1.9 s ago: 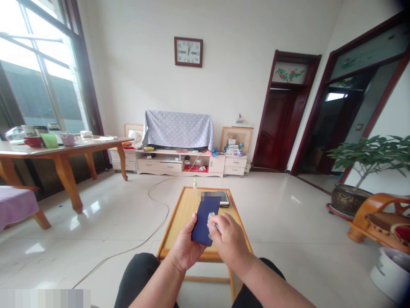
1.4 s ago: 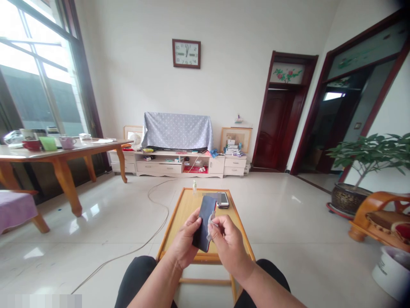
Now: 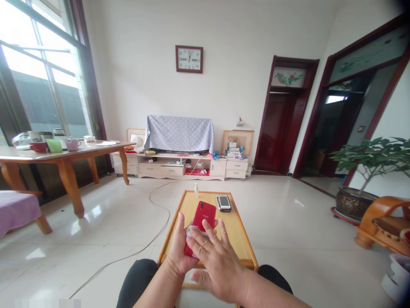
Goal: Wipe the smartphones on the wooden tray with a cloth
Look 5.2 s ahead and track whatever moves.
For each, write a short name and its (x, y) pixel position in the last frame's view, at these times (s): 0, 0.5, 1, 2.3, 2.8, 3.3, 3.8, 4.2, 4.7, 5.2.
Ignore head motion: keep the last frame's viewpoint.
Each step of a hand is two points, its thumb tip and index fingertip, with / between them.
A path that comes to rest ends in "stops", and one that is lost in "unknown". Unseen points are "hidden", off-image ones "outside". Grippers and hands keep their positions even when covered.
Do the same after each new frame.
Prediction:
red smartphone with dark blue screen: (202, 226) (197, 230) (197, 245) (198, 226) (195, 225) (197, 220) (194, 218) stops
small grey-white cloth: (192, 232) (202, 229) hidden (215, 241) (207, 227) (195, 236) (204, 221) (200, 222) (199, 220) (204, 219)
left hand: (189, 215)/(212, 218) (185, 216)/(204, 217) (199, 233)/(201, 228) (204, 235)/(197, 217) (194, 236)/(187, 221) (192, 231)/(187, 219) (191, 230)/(187, 219) stops
right hand: (194, 267)/(192, 231) (195, 270)/(197, 234) (196, 263)/(194, 251) (212, 229)/(213, 229) (205, 217)/(205, 218) (196, 228)/(193, 223) (199, 219)/(198, 215) (196, 219)/(194, 215) (194, 217)/(191, 215) (198, 217)/(197, 212)

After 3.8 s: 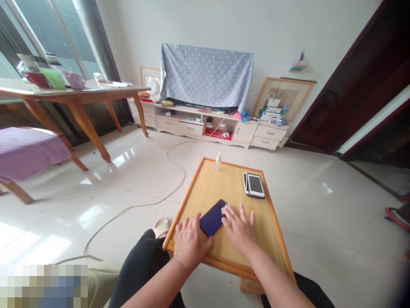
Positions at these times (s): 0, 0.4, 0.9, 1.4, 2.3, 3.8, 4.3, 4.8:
red smartphone with dark blue screen: (214, 218) (213, 217) (211, 217) (211, 216) (212, 217) (216, 218) (230, 211) (233, 204)
small grey-white cloth: (225, 210) (220, 210) (218, 207) (225, 206) (225, 207) (226, 212) (235, 223) (235, 223)
left hand: (207, 237)/(202, 216) (206, 236)/(201, 213) (206, 234)/(200, 211) (206, 234)/(200, 211) (207, 235)/(201, 213) (209, 237)/(205, 217) (230, 223)/(221, 206) (237, 204)/(225, 196)
right hand: (222, 224)/(220, 212) (217, 222)/(214, 211) (213, 217)/(209, 208) (220, 215)/(219, 204) (223, 217)/(219, 207) (228, 223)/(224, 213) (279, 192)/(277, 190) (289, 205)/(279, 207)

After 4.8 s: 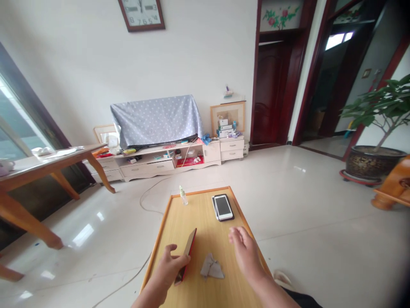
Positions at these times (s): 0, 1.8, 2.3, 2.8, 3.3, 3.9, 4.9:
red smartphone with dark blue screen: (186, 255) (220, 207) (185, 224) (168, 256) (169, 283) (200, 295) (192, 301)
small white smartphone: (223, 206) hidden hidden hidden hidden (174, 302) (166, 278)
large white smartphone: hidden hidden hidden hidden hidden (169, 281) (169, 260)
left hand: (187, 255)/(179, 247) (220, 205)/(220, 205) (180, 226)/(181, 227) (146, 274)/(149, 263) outside/(139, 295) outside/(159, 295) outside/(153, 279)

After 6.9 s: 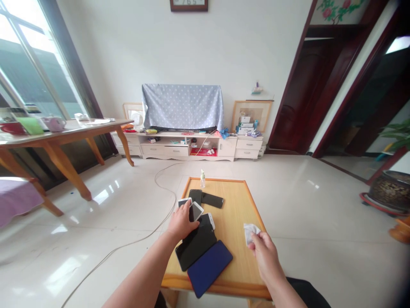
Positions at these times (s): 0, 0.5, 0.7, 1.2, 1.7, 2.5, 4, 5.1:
red smartphone with dark blue screen: (209, 269) (209, 269) (209, 269) (212, 267) (214, 266) (233, 250) (235, 244) (238, 242)
small grey-white cloth: (251, 234) (252, 226) (251, 232) (261, 249) (269, 257) (282, 271) (267, 252) hidden
left hand: (196, 222)/(191, 202) (200, 213)/(196, 202) (195, 214)/(194, 207) (216, 306)/(209, 262) (213, 303)/(217, 284) (240, 284)/(230, 253) (237, 274)/(230, 247) (227, 265)/(221, 237)
right hand: (253, 234)/(253, 239) (252, 232)/(252, 229) (253, 232)/(251, 230) (256, 238)/(254, 237) unknown

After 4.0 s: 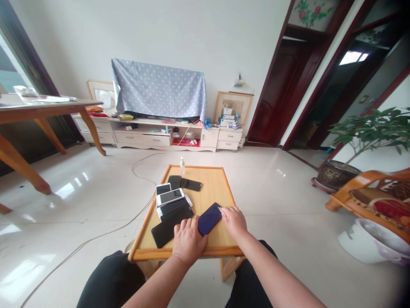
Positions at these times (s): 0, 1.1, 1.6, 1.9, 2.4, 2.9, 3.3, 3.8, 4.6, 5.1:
red smartphone with dark blue screen: (208, 220) (208, 216) (208, 214) (206, 218) (206, 217) (207, 217) (210, 214) (212, 205) (207, 201) (202, 206)
small grey-white cloth: (222, 210) hidden hidden hidden (212, 206) (220, 206) (224, 203) (219, 199) (203, 190) (215, 173)
left hand: (204, 237)/(200, 218) (197, 232)/(193, 211) (197, 230)/(193, 211) (199, 232)/(193, 211) (200, 232)/(195, 213) (203, 232)/(200, 223) (204, 228)/(205, 220) (199, 219)/(202, 217) (199, 208)/(203, 209) (194, 211)/(199, 209)
right hand: (223, 214)/(220, 212) (203, 229)/(197, 219) (200, 220)/(194, 213) (205, 212)/(201, 206) (211, 215)/(208, 207) (221, 209)/(218, 206) (225, 202)/(223, 201) (211, 207)/(206, 204) (210, 194)/(204, 193) (217, 180)/(211, 180)

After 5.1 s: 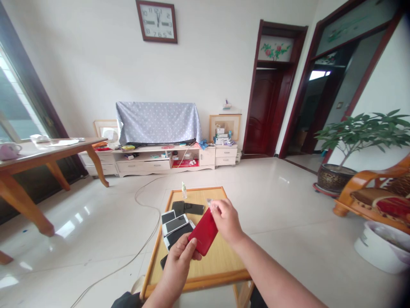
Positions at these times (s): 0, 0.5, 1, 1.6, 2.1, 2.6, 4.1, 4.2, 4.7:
red smartphone with dark blue screen: (204, 233) (201, 230) (197, 222) (201, 221) (197, 224) (200, 228) (193, 226) (192, 226) (199, 228)
small grey-white cloth: (211, 204) (211, 204) (205, 223) (191, 227) (203, 217) (208, 219) (201, 224) (196, 231) hidden
left hand: (197, 239)/(201, 237) (190, 239)/(196, 234) (187, 236)/(187, 236) (190, 236)/(194, 235) (187, 238)/(190, 239) (203, 247)/(190, 223) (185, 231)/(191, 227) (186, 231)/(192, 228) (198, 233)/(200, 225)
right hand: (213, 210)/(209, 210) (213, 210)/(212, 210) (207, 226)/(206, 228) (197, 229)/(195, 232) (208, 214)/(211, 216) (212, 212)/(212, 215) (206, 230)/(198, 225) (202, 240)/(192, 236) (202, 226)/(206, 216)

